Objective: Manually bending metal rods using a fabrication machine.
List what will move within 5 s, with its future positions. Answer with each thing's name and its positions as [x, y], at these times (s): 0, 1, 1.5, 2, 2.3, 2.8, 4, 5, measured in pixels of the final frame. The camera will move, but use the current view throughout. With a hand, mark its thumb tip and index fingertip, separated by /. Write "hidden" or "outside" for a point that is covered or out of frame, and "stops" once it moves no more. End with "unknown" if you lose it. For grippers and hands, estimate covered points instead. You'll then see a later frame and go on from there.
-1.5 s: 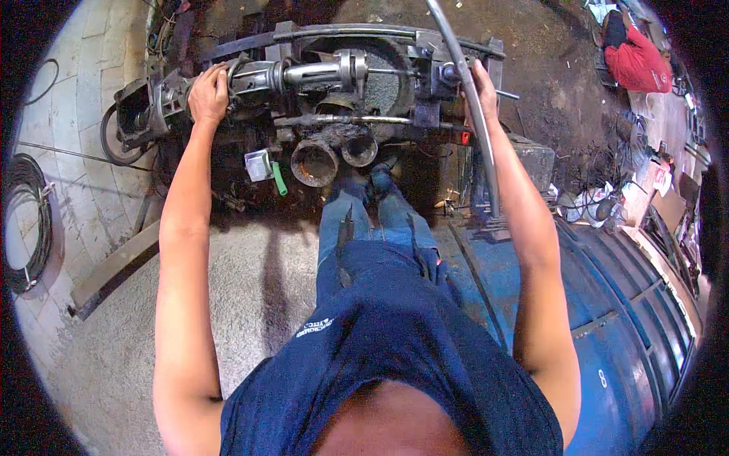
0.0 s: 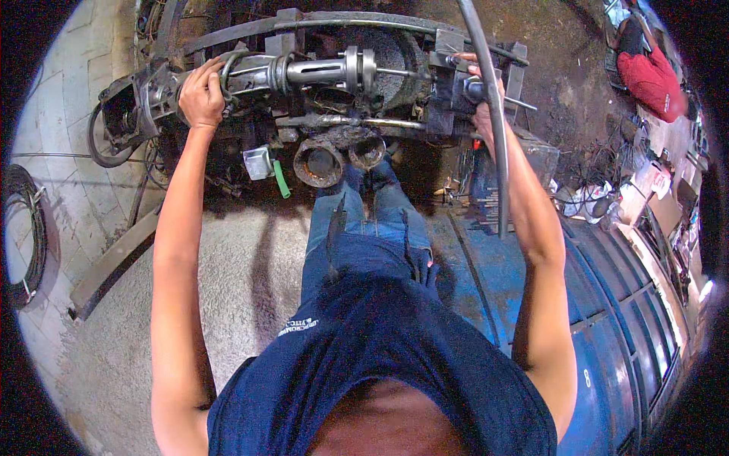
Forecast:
grey-green rag: [212, 84] [210, 85] [215, 81] [219, 99] [227, 91] [245, 81] [246, 93] [242, 86]
sliding metal vise clamp: [458, 87] [449, 74] [451, 75] [451, 74] [449, 72] [454, 76] [457, 89] [453, 86]
left hand: [213, 71]/[221, 62] [216, 62]/[217, 56] [219, 63]/[215, 57] [258, 68]/[253, 58] [260, 63]/[255, 49] [244, 66]/[243, 52] [237, 87]/[250, 65] [249, 68]/[250, 55]
right hand: [470, 68]/[461, 57] [511, 97]/[502, 86] [493, 80]/[483, 71] [499, 82]/[489, 72] [484, 75]/[479, 67] [483, 67]/[474, 62] [471, 67]/[461, 52] [465, 79]/[493, 58]

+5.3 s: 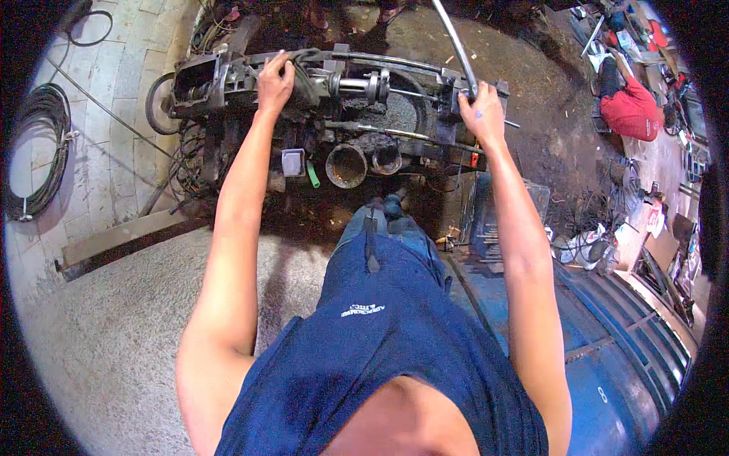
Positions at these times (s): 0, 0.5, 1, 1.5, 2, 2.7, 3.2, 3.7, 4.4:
left hand: [290, 61]/[290, 54] [299, 74]/[290, 60] [311, 74]/[301, 59] [312, 71]/[299, 56] [304, 70]/[300, 57] stops
right hand: [463, 94]/[480, 85] [464, 96]/[483, 86] [467, 93]/[483, 87] [467, 94]/[484, 85] [469, 93]/[486, 87] [469, 94]/[488, 85] [445, 140]/[465, 132] [454, 100]/[469, 103] [454, 102]/[470, 104]

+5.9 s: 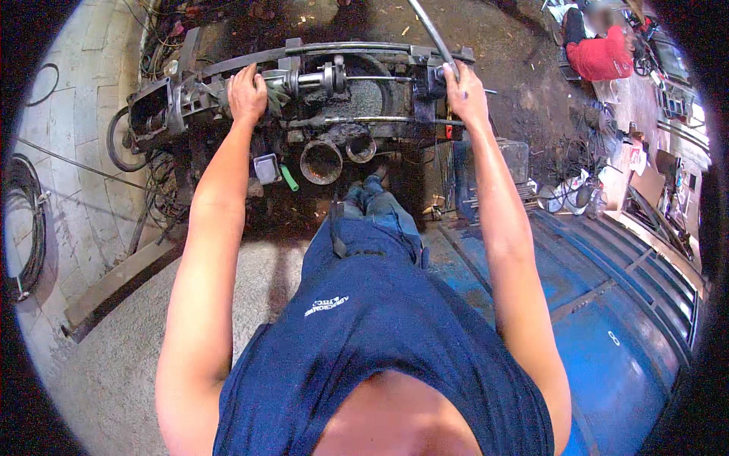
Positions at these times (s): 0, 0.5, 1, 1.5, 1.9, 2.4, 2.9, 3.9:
right hand: [447, 67]/[458, 61] [449, 66]/[458, 65] [450, 67]/[460, 66] [449, 65]/[460, 66] [451, 65]/[461, 68] [454, 66]/[463, 68] [454, 65]/[464, 70] [457, 65]/[465, 74]

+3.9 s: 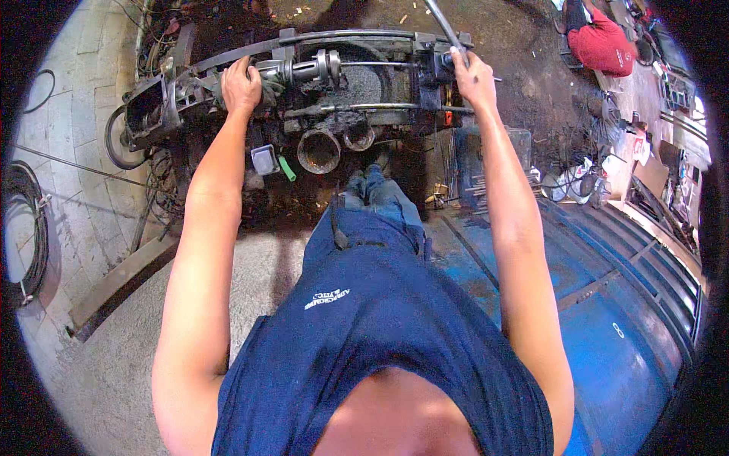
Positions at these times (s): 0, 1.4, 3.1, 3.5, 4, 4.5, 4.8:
left hand: [251, 66]/[246, 56] [250, 66]/[246, 56] [250, 66]/[246, 56] [238, 59]/[219, 49] [297, 169]/[302, 185] [309, 173]/[302, 185] [304, 213]/[295, 219]

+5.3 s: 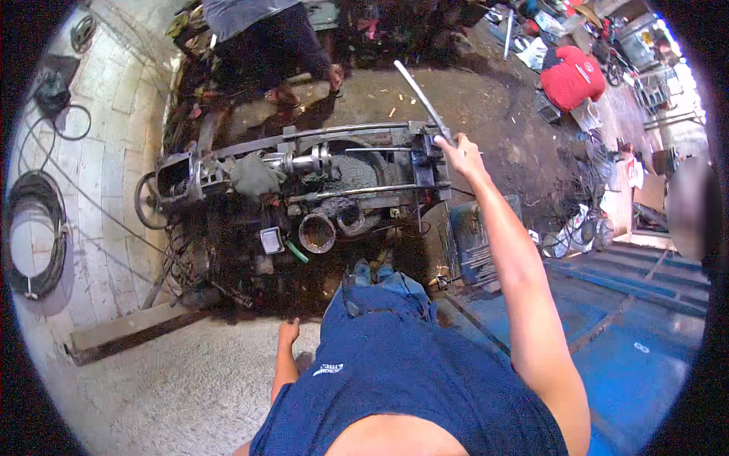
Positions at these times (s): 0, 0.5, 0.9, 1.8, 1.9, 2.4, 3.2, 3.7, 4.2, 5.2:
long steel T-handle wrench bar: [448, 137] [432, 133] [422, 134] [421, 131] [415, 127] [397, 142] [431, 131] [426, 138] [419, 132] [428, 129]
thin metal rod: [408, 149] [408, 149] [408, 149] [408, 149] [408, 149] [408, 149] [408, 149] [408, 149] [408, 149] [465, 154]
left hand: [297, 318]/[294, 323] [385, 128]/[385, 115] [404, 97]/[401, 97] [393, 169]/[378, 174] [418, 184]/[400, 189] [454, 100]/[427, 102] [407, 191]/[396, 191] [385, 210]/[375, 200] [347, 146]/[336, 144] [373, 321]/[356, 324]
right hand: [437, 141]/[454, 144] [461, 191]/[469, 189] [464, 191]/[469, 194] [494, 138]/[506, 122] [494, 174]/[497, 168] [492, 258]/[490, 263] [434, 156]/[433, 150] [429, 159]/[427, 152] [435, 157]/[429, 146] [487, 163]/[482, 154]

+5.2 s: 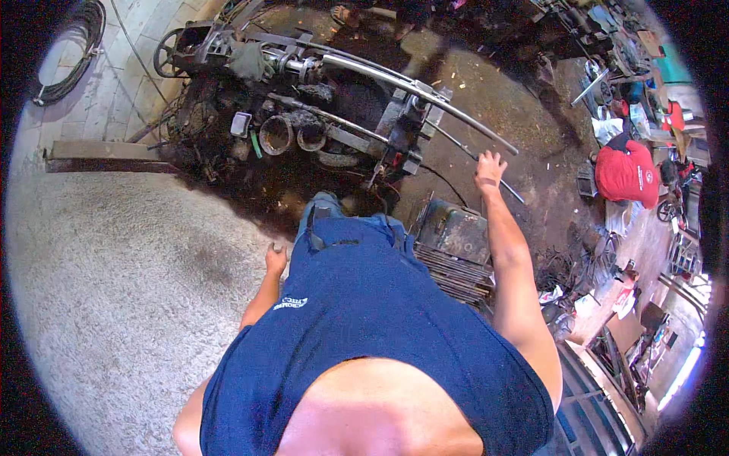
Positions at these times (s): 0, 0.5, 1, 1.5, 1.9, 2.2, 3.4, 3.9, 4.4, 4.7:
thin metal rod: [470, 154] [456, 203] [378, 138] [381, 129] [375, 144] [375, 151] [276, 34] [416, 34] [368, 44] [358, 51]
left hand: [285, 245]/[271, 240] [290, 180]/[281, 174] [269, 163]/[264, 157] [256, 197]/[254, 197] [260, 179]/[258, 178] [259, 161]/[262, 162] [205, 55]/[241, 31] [218, 72]/[251, 56] [234, 54]/[276, 42] [235, 59]/[275, 47]
right hand: [480, 171]/[481, 159] [462, 216]/[464, 207] [379, 143]/[384, 141] [383, 135]/[386, 133] [377, 147]/[380, 146] [378, 156]/[382, 155] [301, 48]/[300, 32] [476, 39]/[479, 30] [427, 54]/[424, 64] [409, 56]/[410, 70]

